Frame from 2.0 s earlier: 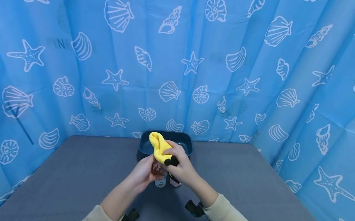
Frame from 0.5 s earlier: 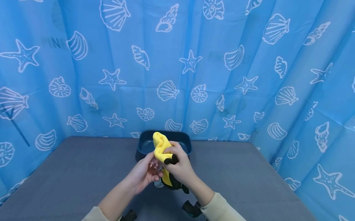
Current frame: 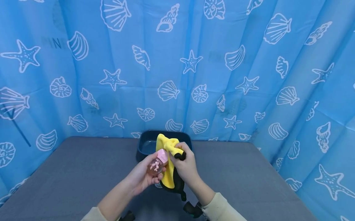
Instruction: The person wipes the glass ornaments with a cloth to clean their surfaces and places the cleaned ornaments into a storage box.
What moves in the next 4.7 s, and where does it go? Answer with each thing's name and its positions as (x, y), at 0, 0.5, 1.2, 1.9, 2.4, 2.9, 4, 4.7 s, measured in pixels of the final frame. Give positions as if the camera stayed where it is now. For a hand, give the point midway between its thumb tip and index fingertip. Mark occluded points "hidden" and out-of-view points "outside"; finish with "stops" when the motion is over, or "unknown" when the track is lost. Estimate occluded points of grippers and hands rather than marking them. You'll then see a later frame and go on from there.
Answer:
yellow cloth with black trim: (170, 158) (163, 151) (173, 158) (163, 156) (170, 160) (171, 160) (169, 164) (167, 161)
snow globe with pink base: (158, 163) (157, 165) (157, 164) (154, 168) (158, 164) (155, 160) (150, 159) (149, 158)
left hand: (166, 156) (164, 155) (164, 158) (158, 159) (164, 158) (161, 156) stops
right hand: (174, 152) (168, 156) (180, 149) (164, 163) (174, 153) (179, 152) (175, 155) (169, 161)

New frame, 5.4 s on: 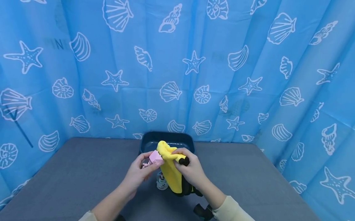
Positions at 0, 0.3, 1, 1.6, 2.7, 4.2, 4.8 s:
yellow cloth with black trim: (171, 165) (169, 165) (172, 167) (172, 165) (173, 155) (175, 152) (183, 154)
snow globe with pink base: (152, 160) (153, 161) (152, 158) (151, 157) (159, 154) (156, 152) (153, 146)
left hand: (161, 157) (162, 157) (161, 155) (161, 156) (167, 154) (161, 149) (158, 143)
right hand: (176, 157) (174, 154) (178, 151) (182, 149) (176, 152) (184, 146) (196, 144)

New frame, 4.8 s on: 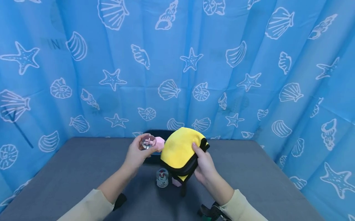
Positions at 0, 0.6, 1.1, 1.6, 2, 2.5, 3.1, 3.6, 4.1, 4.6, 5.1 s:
yellow cloth with black trim: (182, 152) (209, 152) (215, 155) (213, 156) (213, 157) (214, 155) (214, 155) (212, 157) (212, 158) (213, 158) (211, 158)
left hand: (157, 141) (156, 136) (160, 141) (161, 144) (157, 141) (147, 139) (151, 163) (158, 172) (163, 176) (166, 177) (167, 176)
right hand: (195, 142) (221, 144) (227, 146) (226, 147) (226, 148) (229, 145) (230, 144) (228, 146) stops

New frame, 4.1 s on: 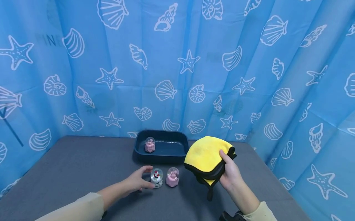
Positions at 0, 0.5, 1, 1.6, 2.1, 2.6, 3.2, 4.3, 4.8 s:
yellow cloth with black trim: (207, 158) (208, 159) (206, 159) (202, 158) (199, 158) (197, 158) (188, 147) (171, 146) (173, 146)
Santa snow globe with white base: (157, 178) (157, 178) (156, 177) (155, 172) (155, 166) (157, 160) (160, 155) (162, 160) (162, 159)
left hand: (158, 177) (161, 178) (162, 177) (162, 171) (162, 164) (164, 159) (167, 153) (175, 160) (173, 160)
right hand: (222, 148) (223, 148) (221, 148) (217, 147) (214, 148) (210, 147) (198, 141) (173, 145) (180, 138)

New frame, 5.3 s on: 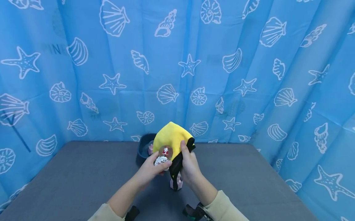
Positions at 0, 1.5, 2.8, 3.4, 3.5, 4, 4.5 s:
yellow cloth with black trim: (174, 144) (179, 144) (175, 145) (164, 149) (165, 149) (177, 145) (167, 145)
left hand: (175, 157) (166, 154) (169, 159) (166, 152) stops
right hand: (182, 141) (184, 140) (181, 142) (171, 149) (171, 151) (184, 141) (173, 148)

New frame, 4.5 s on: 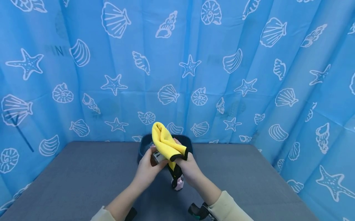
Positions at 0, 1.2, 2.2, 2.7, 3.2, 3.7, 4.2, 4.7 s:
yellow cloth with black trim: (168, 145) (173, 149) (173, 149) (173, 153) (177, 152) (176, 152) (174, 150) (176, 151)
Santa snow globe with white base: (159, 157) (167, 161) (159, 158) (165, 163) (163, 155) (165, 158) (162, 156) (163, 159)
right hand: (174, 148) (178, 148) (178, 147) (178, 154) (180, 147) (180, 152) (179, 148) (181, 152)

